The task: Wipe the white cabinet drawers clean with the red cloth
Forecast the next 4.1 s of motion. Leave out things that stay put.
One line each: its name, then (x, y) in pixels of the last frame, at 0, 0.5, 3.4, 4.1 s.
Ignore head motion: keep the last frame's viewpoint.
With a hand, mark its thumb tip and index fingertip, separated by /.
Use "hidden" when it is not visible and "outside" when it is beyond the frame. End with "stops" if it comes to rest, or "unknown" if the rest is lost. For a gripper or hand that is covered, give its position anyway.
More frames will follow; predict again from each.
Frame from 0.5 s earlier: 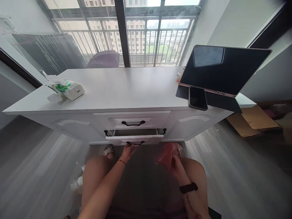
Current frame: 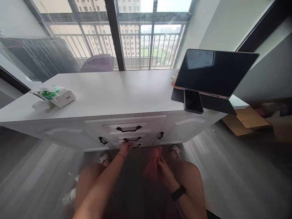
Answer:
red cloth: (153, 162) (134, 197) outside (153, 147)
white drawer with black handle: (128, 128) (128, 128) (126, 153) (128, 170)
white drawer with black handle: (131, 139) (128, 146) hidden hidden
left hand: (132, 140)/(129, 140) outside/(136, 186) outside/(82, 196) (145, 150)/(152, 144)
right hand: (155, 162)/(155, 156) (139, 209)/(140, 188) (128, 175)/(125, 161) (130, 193)/(126, 179)

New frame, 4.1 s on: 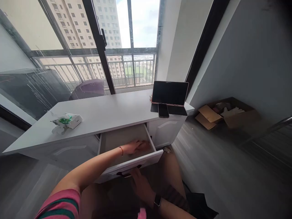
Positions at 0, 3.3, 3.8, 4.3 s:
red cloth: (144, 146) hidden hidden (119, 140)

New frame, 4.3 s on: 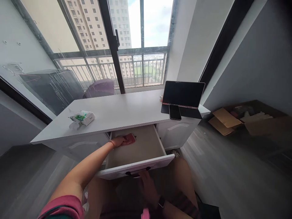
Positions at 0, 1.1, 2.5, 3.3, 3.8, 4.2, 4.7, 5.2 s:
red cloth: (129, 139) (102, 164) (107, 175) (163, 162) (157, 168) (117, 177) (112, 174) (155, 165)
left hand: (131, 139)/(131, 140) (92, 165)/(97, 148) (122, 182)/(118, 177) (165, 175)/(170, 167) (152, 179)/(158, 172) (119, 187)/(128, 179) (106, 187)/(117, 177) (153, 176)/(162, 168)
right hand: (142, 180)/(137, 174) (165, 175)/(161, 168) (170, 161)/(166, 156) (174, 157)/(166, 156) (171, 157)/(166, 155) stops

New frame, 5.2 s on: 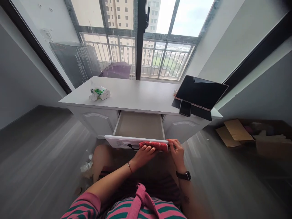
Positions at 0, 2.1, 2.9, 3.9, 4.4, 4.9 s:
red cloth: (154, 146) hidden (127, 163) (121, 161) (117, 153) (111, 158)
white drawer with black handle: (136, 144) (141, 122) stops
white drawer with black handle: hidden (138, 130) (138, 130) (138, 130) (139, 130) (139, 136)
right hand: (171, 142)/(167, 141) (140, 124)/(139, 124) (137, 143)/(134, 144) (143, 142)/(143, 140) (141, 137)/(139, 132) (141, 146)/(139, 139)

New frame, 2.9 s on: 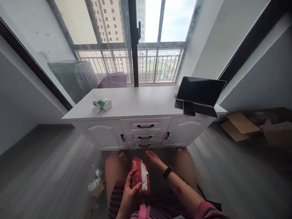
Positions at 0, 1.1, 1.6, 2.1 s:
red cloth: (141, 175) (133, 174) (127, 165) (121, 171)
white drawer with black handle: (145, 137) (145, 137) (146, 136) (146, 143)
left hand: (141, 182)/(137, 170) (133, 182)/(134, 172) (126, 177)/(125, 164) (120, 181)/(120, 173)
right hand: (146, 151)/(143, 152) (152, 149)/(151, 147) (148, 144)/(145, 139) (150, 154)/(146, 146)

